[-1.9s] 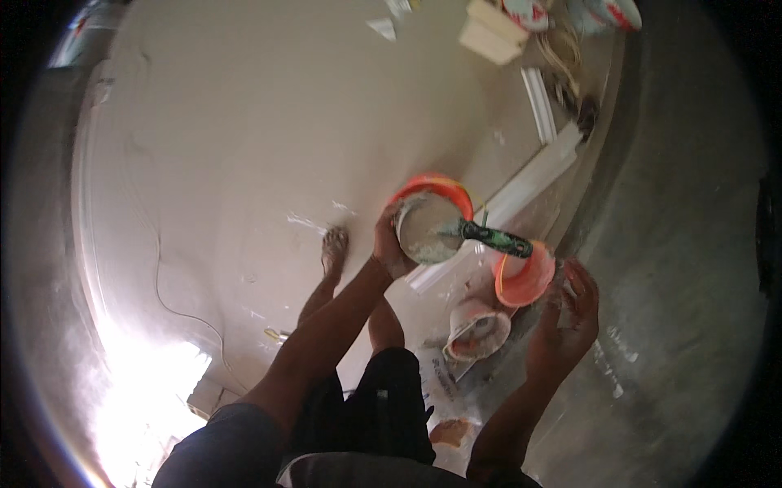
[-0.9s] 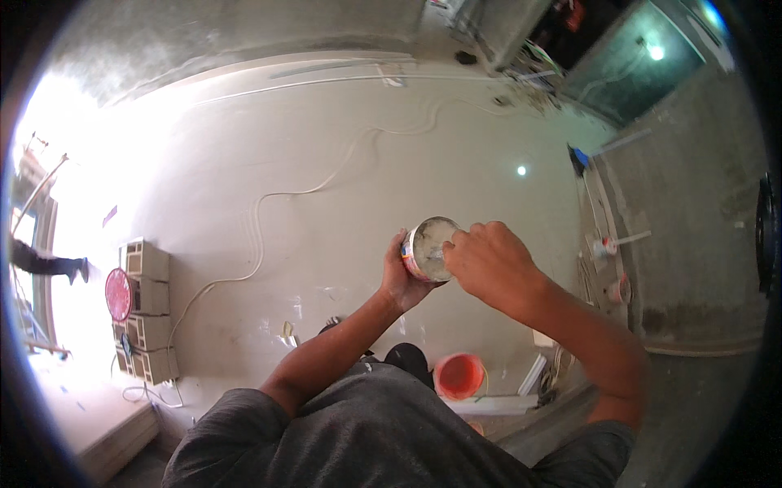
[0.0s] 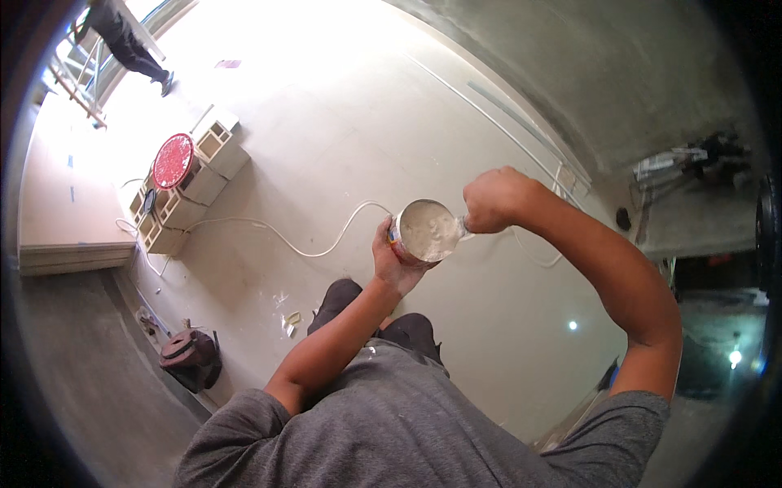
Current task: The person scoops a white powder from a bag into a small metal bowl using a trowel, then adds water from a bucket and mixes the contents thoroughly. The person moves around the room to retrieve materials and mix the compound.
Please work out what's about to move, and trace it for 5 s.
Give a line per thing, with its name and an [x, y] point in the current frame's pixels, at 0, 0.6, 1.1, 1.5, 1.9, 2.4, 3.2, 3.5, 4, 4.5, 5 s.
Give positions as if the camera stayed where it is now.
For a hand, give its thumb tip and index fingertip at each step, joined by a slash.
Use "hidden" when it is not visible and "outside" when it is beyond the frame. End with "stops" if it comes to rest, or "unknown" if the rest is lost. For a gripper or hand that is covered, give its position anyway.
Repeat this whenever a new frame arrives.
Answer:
small metal bowl: [424, 232] [363, 64] [333, 2] outside outside outside outside outside outside outside outside
trowel with green-black handle: [464, 224] [366, 36] outside outside outside outside outside outside outside outside outside
left hand: [389, 218]/[425, 212] [331, 64]/[362, 54] [309, 7]/outside outside outside outside outside outside outside outside outside
right hand: [474, 225]/[490, 217] [377, 34]/[386, 29] outside outside outside outside outside outside outside outside outside

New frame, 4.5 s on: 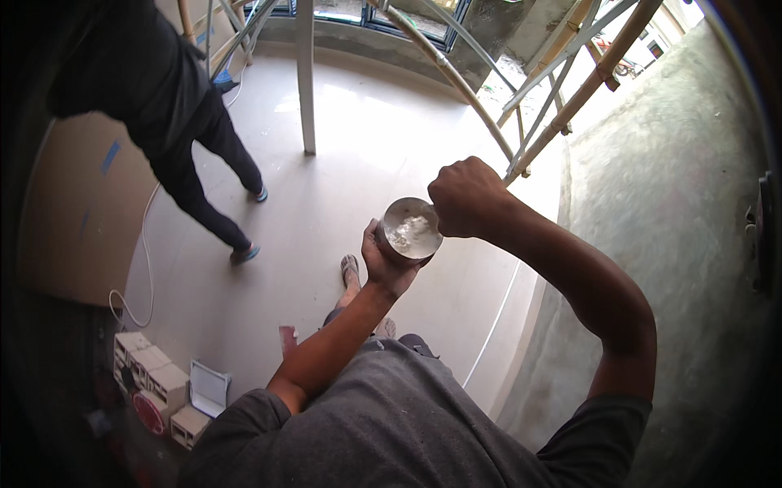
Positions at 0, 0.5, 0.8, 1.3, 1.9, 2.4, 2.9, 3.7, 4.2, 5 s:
small metal bowl: [411, 231] [405, 138] [404, 126] [418, 126] [425, 119] [421, 116] [418, 109] stops
trowel with green-black handle: [439, 222] [420, 108] [415, 92] [428, 93] [438, 84] [432, 84] [428, 82] [428, 77] [431, 71] [424, 73]
left hand: [376, 220]/[409, 208] [376, 128]/[407, 123] [376, 117]/[405, 111] [388, 117]/[416, 110] [396, 109]/[423, 103] [392, 110]/[419, 104] [389, 101]/[416, 97] [391, 97]/[418, 91] stops
right hand: [454, 214]/[460, 212] [437, 105]/[442, 106] [429, 91]/[433, 92] [437, 92]/[444, 91] [448, 80]/[453, 81] [445, 77]/[449, 79] [437, 76]/[446, 75] [437, 70]/[447, 69] [438, 66]/[448, 67] [438, 72]/[449, 74]

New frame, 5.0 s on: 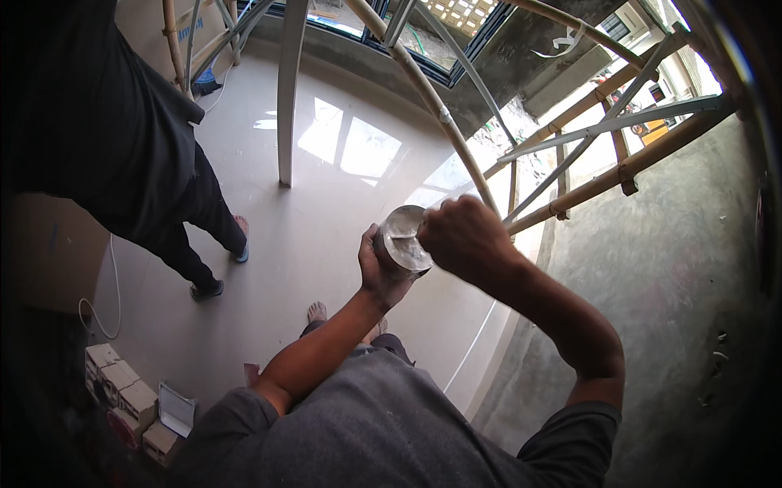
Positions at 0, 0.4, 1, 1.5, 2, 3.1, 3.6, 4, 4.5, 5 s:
trowel with green-black handle: [419, 234] [396, 225] [439, 240] [435, 215] [428, 230] [433, 240] [435, 244] [442, 224] [439, 228] [436, 235]
right hand: [438, 236]/[452, 244] [426, 211]/[436, 212] [451, 243]/[464, 235] [454, 217]/[464, 220] [441, 223]/[454, 224] [447, 226]/[454, 229] [443, 233]/[458, 223] stops

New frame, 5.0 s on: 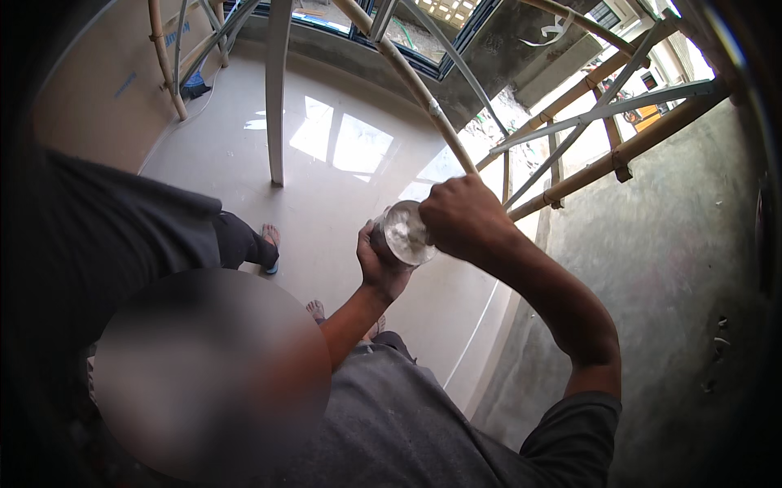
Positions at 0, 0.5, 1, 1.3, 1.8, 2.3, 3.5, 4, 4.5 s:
small metal bowl: [404, 234] [410, 232] [405, 223] [402, 223] [405, 205] [407, 220] [413, 226] [422, 225] [414, 226]
trowel with green-black handle: [426, 231] [431, 235] [429, 223] [426, 205] [432, 176] [434, 195] [440, 204] [449, 202] [446, 201]
left hand: [370, 222]/[405, 210] [376, 217]/[412, 204] [368, 207]/[404, 197] [368, 208]/[403, 197] [371, 190]/[406, 181] [371, 204]/[409, 193] [381, 210]/[418, 203] [390, 208]/[427, 203] [382, 211]/[417, 203]
right hand: [434, 224]/[448, 216] [435, 223]/[451, 207] [438, 215]/[446, 200] [436, 212]/[449, 199] [440, 182]/[455, 172] [442, 207]/[458, 198] [453, 208]/[469, 207] [456, 215]/[474, 204] [458, 208]/[471, 207]

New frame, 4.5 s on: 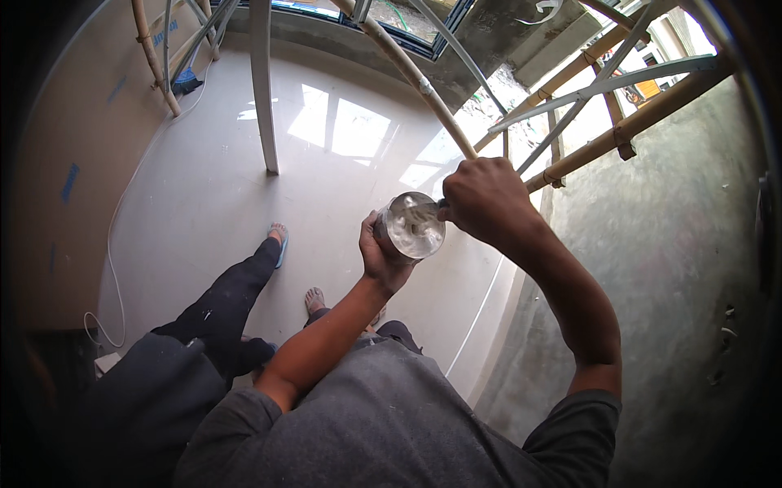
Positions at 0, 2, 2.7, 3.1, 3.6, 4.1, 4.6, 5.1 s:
small metal bowl: [411, 227] [406, 225] [402, 230] [401, 227] [396, 224] [398, 225] [399, 224] [392, 224]
trowel with green-black handle: [440, 206] [433, 210] [419, 220] [427, 215] [421, 219] [422, 213] stops
left hand: [377, 213]/[412, 203] [372, 215]/[406, 202] [366, 216]/[399, 201] [364, 218]/[394, 203] [359, 213]/[394, 200] [363, 213]/[391, 200] [362, 213]/[392, 201] [356, 212]/[382, 196]
right hand: [453, 212]/[465, 212] [438, 211]/[452, 202] [429, 219]/[442, 204] [432, 211]/[444, 201] [429, 217]/[441, 203] [425, 213]/[440, 200] [425, 212]/[443, 199] [434, 212]/[448, 208]

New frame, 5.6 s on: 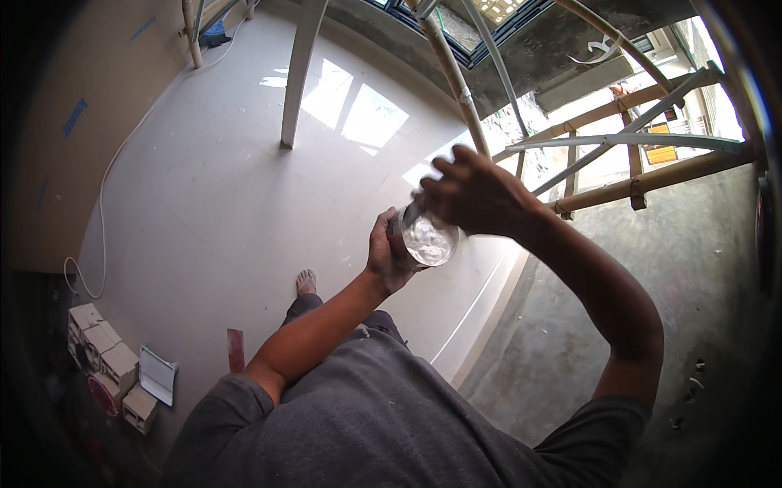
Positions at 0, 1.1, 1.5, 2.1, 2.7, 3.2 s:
small metal bowl: [424, 237] [386, 201] [378, 206] [369, 200] [365, 198] [363, 204]
trowel with green-black handle: [419, 203] [420, 203] [404, 220] [390, 216] [398, 193] [385, 215]
left hand: [392, 210]/[424, 207] [351, 184]/[376, 172] [345, 187]/[369, 175] [331, 186]/[357, 172] stops
right hand: [437, 206]/[445, 203] [429, 214]/[435, 213] [416, 221]/[428, 223] [408, 213]/[414, 210] [411, 209]/[415, 208] [398, 213]/[408, 213]

